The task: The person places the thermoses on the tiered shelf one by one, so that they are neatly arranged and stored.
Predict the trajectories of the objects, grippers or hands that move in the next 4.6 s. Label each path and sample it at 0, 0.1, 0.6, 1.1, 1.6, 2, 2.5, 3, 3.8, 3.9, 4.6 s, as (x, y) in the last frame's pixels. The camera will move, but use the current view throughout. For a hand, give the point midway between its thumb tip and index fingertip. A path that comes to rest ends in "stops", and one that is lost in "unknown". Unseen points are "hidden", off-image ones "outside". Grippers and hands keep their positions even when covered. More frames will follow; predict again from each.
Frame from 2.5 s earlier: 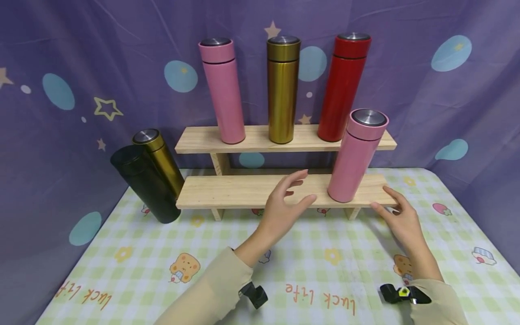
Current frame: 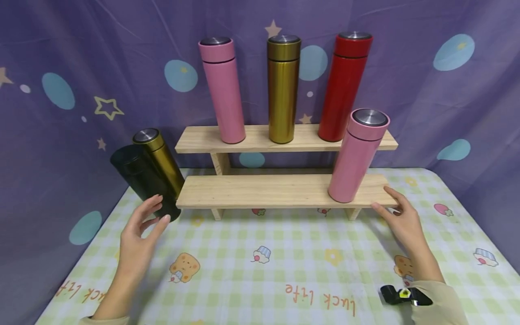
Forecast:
black thermos: (146, 182) (146, 182) (146, 182) (146, 182) (146, 182) (146, 182) (146, 183) (143, 184) (125, 182) stops
left hand: (158, 206) (153, 205) (130, 202) (129, 195) (134, 189) (140, 186) (141, 186) (138, 187) (124, 188) stops

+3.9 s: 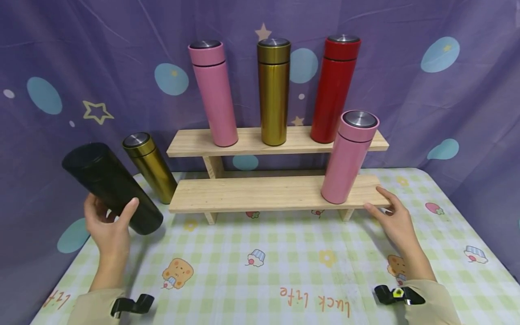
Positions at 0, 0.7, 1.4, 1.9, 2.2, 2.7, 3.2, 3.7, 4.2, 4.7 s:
black thermos: (113, 188) (110, 186) (130, 183) (148, 182) (160, 179) (180, 174) (205, 170) (227, 165) (239, 163) (255, 161)
left hand: (114, 193) (113, 194) (135, 192) (150, 191) (162, 187) (180, 180) (202, 176) (223, 172) (236, 169) (250, 168)

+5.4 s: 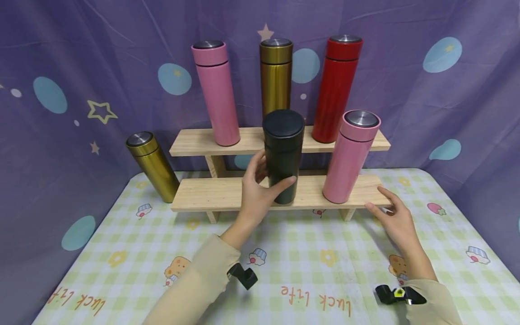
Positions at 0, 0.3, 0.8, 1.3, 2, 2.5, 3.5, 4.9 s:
black thermos: (283, 156) (288, 156) (289, 153) stops
left hand: (277, 161) (280, 161) (282, 156) (282, 153) (285, 153) (284, 153) (278, 153) (212, 183)

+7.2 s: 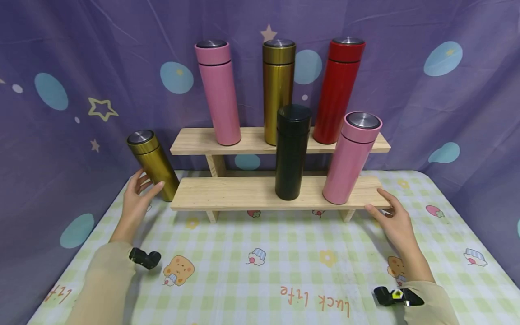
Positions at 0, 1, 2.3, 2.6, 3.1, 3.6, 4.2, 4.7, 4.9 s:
gold thermos: (154, 165) (153, 166) (128, 160) (123, 158) (123, 156) (137, 155) (173, 152) (205, 154) (217, 155)
left hand: (146, 173) (149, 166) (127, 163) (123, 160) (125, 159) (140, 159) (171, 155) (202, 159) (213, 160)

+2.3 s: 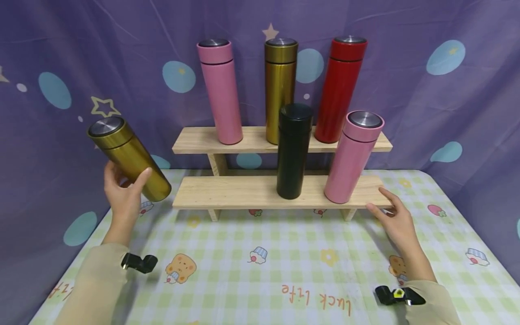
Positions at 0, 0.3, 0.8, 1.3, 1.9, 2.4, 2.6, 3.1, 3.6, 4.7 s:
gold thermos: (131, 159) (126, 156) (127, 154) (141, 153) (175, 151) (207, 152) (219, 153) (236, 156) (239, 156) hidden
left hand: (130, 162) (125, 159) (127, 158) (142, 157) (174, 154) (204, 158) (215, 159) (231, 161) (234, 161) unknown

